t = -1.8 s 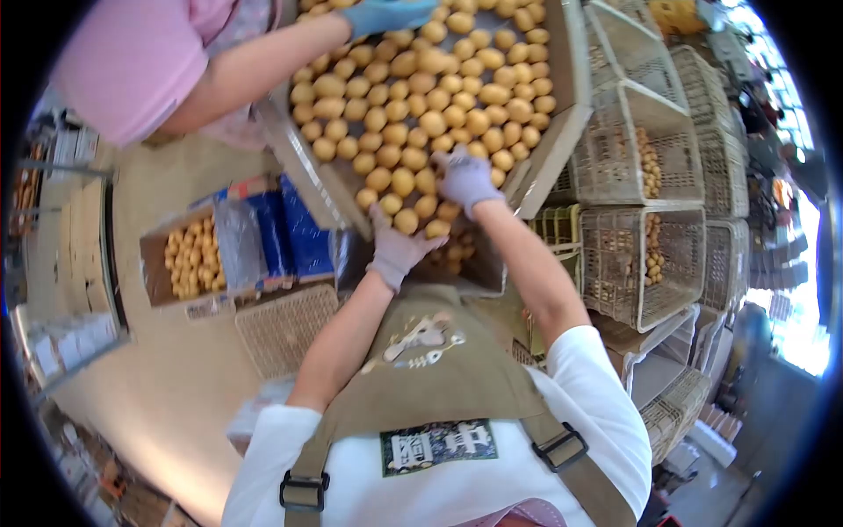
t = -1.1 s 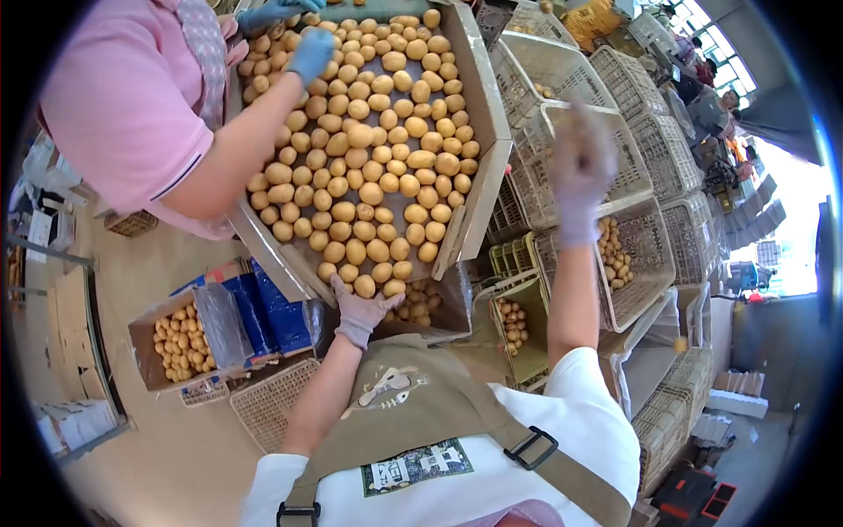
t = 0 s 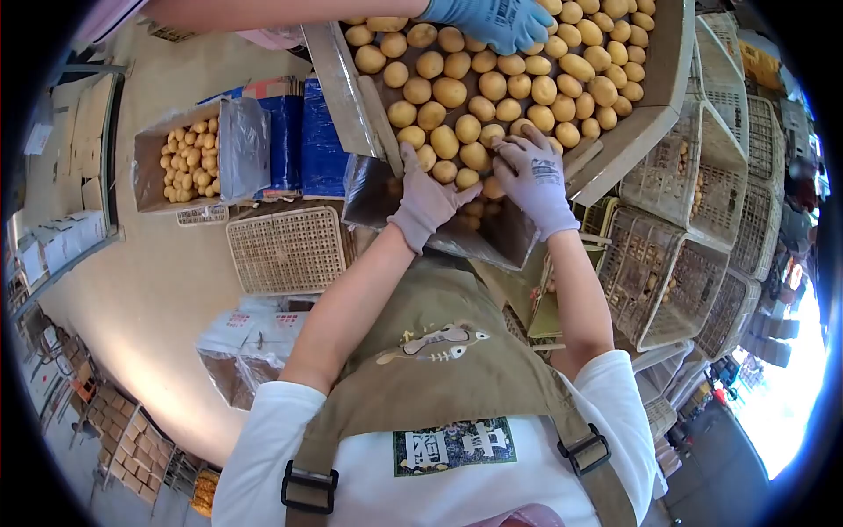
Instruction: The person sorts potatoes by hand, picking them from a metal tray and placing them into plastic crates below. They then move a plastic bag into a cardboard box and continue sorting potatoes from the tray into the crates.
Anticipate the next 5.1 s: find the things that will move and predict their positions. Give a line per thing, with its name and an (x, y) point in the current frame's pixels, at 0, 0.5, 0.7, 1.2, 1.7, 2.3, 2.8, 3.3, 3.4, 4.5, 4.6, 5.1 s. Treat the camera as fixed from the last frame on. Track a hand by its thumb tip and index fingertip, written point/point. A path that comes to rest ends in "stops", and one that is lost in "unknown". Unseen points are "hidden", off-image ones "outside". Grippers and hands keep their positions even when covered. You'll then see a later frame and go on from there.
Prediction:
small yellow potato: hidden hidden (444, 169) (700, 201) hidden hidden hidden hidden hidden hidden hidden hidden
large oblong potato: hidden hidden hidden (580, 68) (580, 68) (602, 60) (606, 100) hidden hidden hidden hidden hidden
yellow potato: hidden hidden hidden hidden hidden hidden hidden hidden (506, 72) (693, 131) (752, 172) hidden
left hand: (402, 141)/(452, 138) (407, 143)/(455, 138) (408, 143)/(458, 145) (401, 142)/(448, 154) (399, 143)/(443, 150) (401, 142)/(443, 153) (396, 141)/(450, 140) (401, 139)/(447, 141) stops
right hand: (501, 150)/(501, 135) (511, 167)/(514, 147) (450, 185)/(458, 167) (655, 197)/(678, 192) (522, 86)/(544, 66) (562, 72)/(583, 60) (615, 103)/(637, 94) (497, 77)/(497, 71) (497, 77)/(505, 76) (653, 126)/(663, 123) (669, 137)/(680, 132) (529, 157)/(535, 131)

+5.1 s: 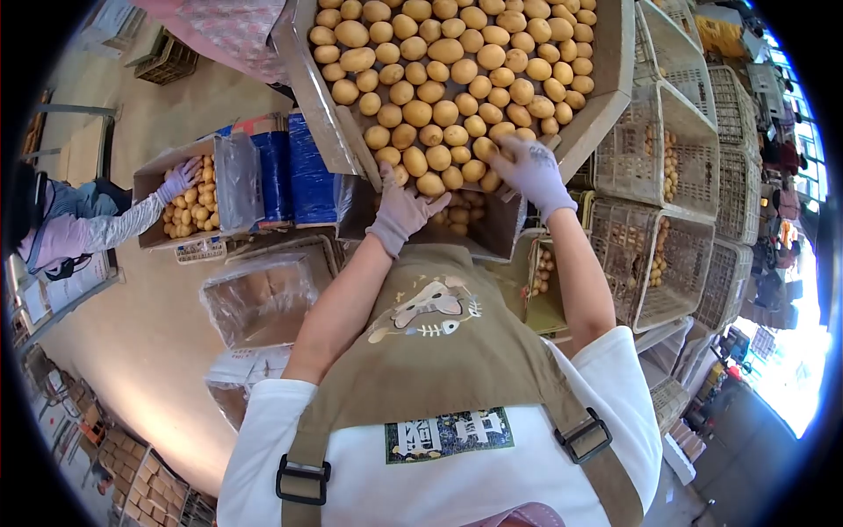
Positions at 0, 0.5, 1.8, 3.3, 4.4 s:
right hand: (491, 159)/(495, 135) (465, 185)/(463, 160) (437, 176)/(447, 148) (561, 164)/(567, 139) (777, 136)/(796, 143)

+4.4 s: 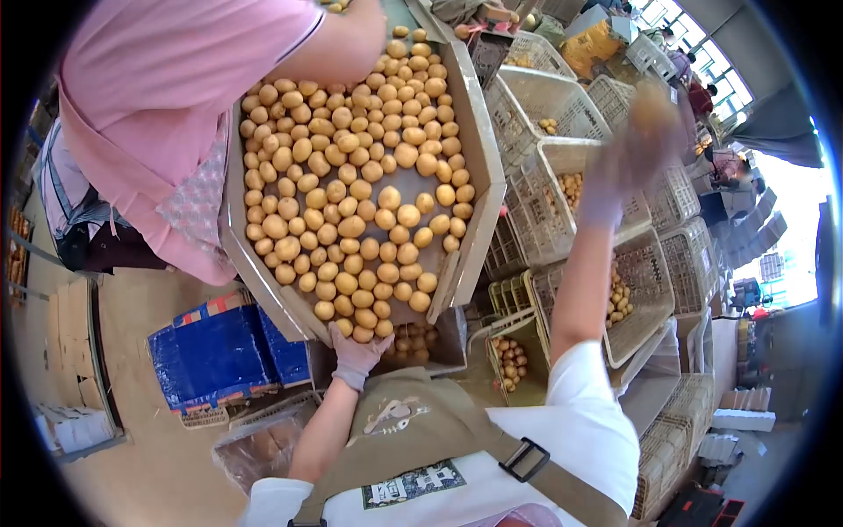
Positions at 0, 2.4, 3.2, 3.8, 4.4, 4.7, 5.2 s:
left hand: (330, 319)/(364, 307) (370, 328)/(367, 302) (350, 326)/(360, 323) (330, 320)/(362, 309) (348, 319)/(360, 314) (326, 316)/(357, 307) (357, 319)/(363, 314)
right hand: (606, 136)/(633, 119) (526, 285)/(513, 268) (397, 308)/(394, 282) (387, 314)/(376, 289) (380, 303)/(378, 275) (378, 316)/(370, 294) (346, 312)/(335, 298)

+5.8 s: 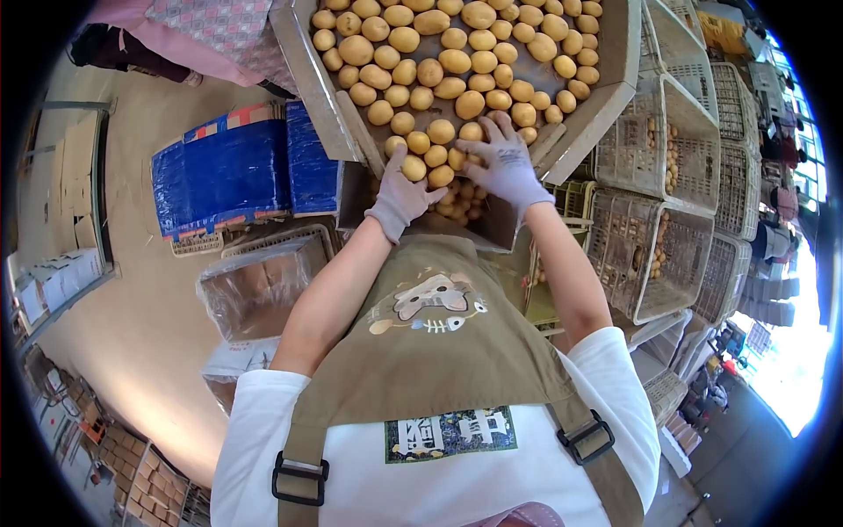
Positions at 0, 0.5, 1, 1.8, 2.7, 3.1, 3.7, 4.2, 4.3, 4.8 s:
large oval potato: hidden hidden hidden (472, 19) (525, 28) (539, 72) (646, 228) hidden hidden hidden
large yellow potato: hidden hidden hidden hidden hidden (558, 58) (669, 207) hidden hidden hidden
left hand: (398, 142)/(424, 144) (381, 141)/(421, 143) (386, 142)/(429, 144) (385, 142)/(428, 137) (388, 140)/(427, 138) (393, 138)/(432, 136) (448, 155)/(448, 140) (427, 140)/(442, 138) (422, 141)/(439, 136) (425, 146)/(434, 129)
right hand: (471, 160)/(464, 135) (593, 105)/(604, 86) (484, 52)/(494, 40) (463, 25)/(466, 11) (521, 27)/(523, 13) (544, 87)/(538, 63) (674, 221)/(671, 199) (693, 255)/(688, 239) (651, 147)/(651, 136) (488, 15)/(500, 4)

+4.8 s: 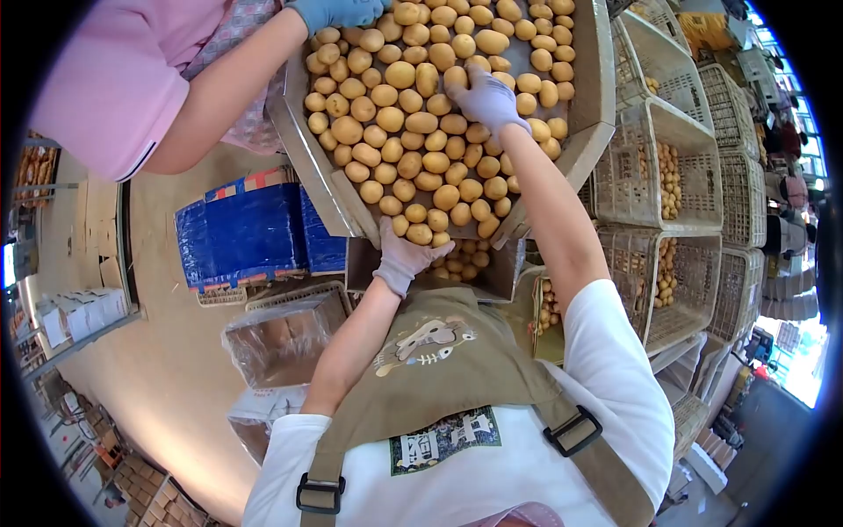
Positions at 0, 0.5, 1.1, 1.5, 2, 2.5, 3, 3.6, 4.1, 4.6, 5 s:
large yellow potato: (456, 80) (649, 247) hidden hidden hidden hidden hidden hidden hidden hidden hidden
large yellow potato: hidden (541, 131) (546, 137) (641, 225) hidden hidden hidden hidden hidden hidden hidden
large round potato: hidden hidden hidden hidden (445, 198) (440, 205) (466, 211) hidden hidden hidden hidden
left hand: (413, 218)/(423, 198) (403, 210)/(426, 200) (412, 216)/(429, 204) (432, 231)/(431, 201) (394, 207)/(427, 199) (383, 211)/(422, 201) (385, 210)/(425, 201) (388, 215)/(415, 215) stops
right hand: (458, 83)/(470, 67) (657, 258)/(652, 238) (542, 143)/(547, 120) (651, 236)/(640, 211) (564, 241)/(572, 218) (448, 218)/(454, 196) (465, 213)/(462, 193) (449, 234)/(448, 205) (432, 215)/(432, 183) (449, 213)/(452, 200) (451, 215)/(447, 184)

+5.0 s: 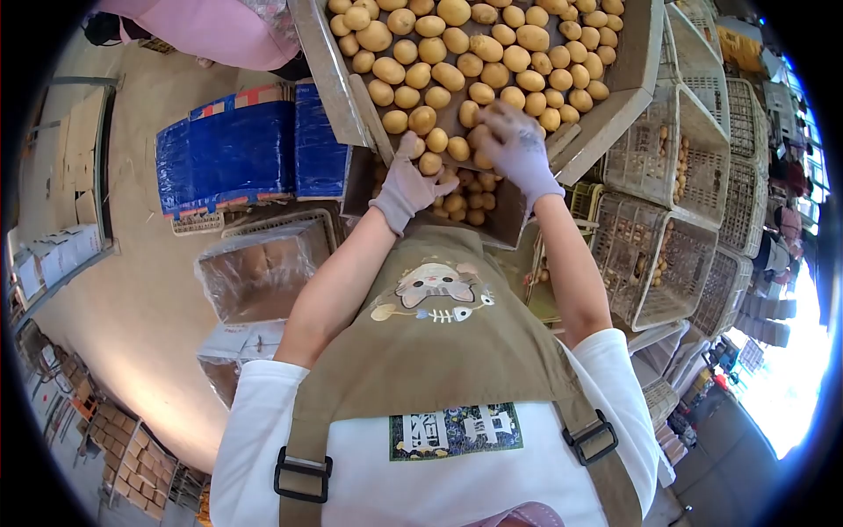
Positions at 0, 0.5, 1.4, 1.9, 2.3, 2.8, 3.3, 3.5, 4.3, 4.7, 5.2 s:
oval yellow potato: hidden hidden hidden hidden hidden (606, 87) (593, 61) (671, 196) hidden hidden hidden
left hand: (405, 134)/(432, 138) (391, 123)/(442, 120) (391, 128)/(440, 131) (406, 129)/(454, 135) (400, 131)/(447, 141) (400, 131)/(449, 140) (394, 133)/(444, 139) (400, 132)/(449, 140) (399, 134)/(442, 140) stops
right hand: (477, 141)/(478, 108) (475, 75)/(477, 41) (525, 131)/(528, 109) (524, 85)/(529, 68) (490, 96)/(499, 76) (607, 162)/(618, 144) (582, 77)/(591, 55) (654, 184)/(678, 175) (495, 99)/(492, 83) (485, 108)/(487, 88) (478, 105)/(482, 89)

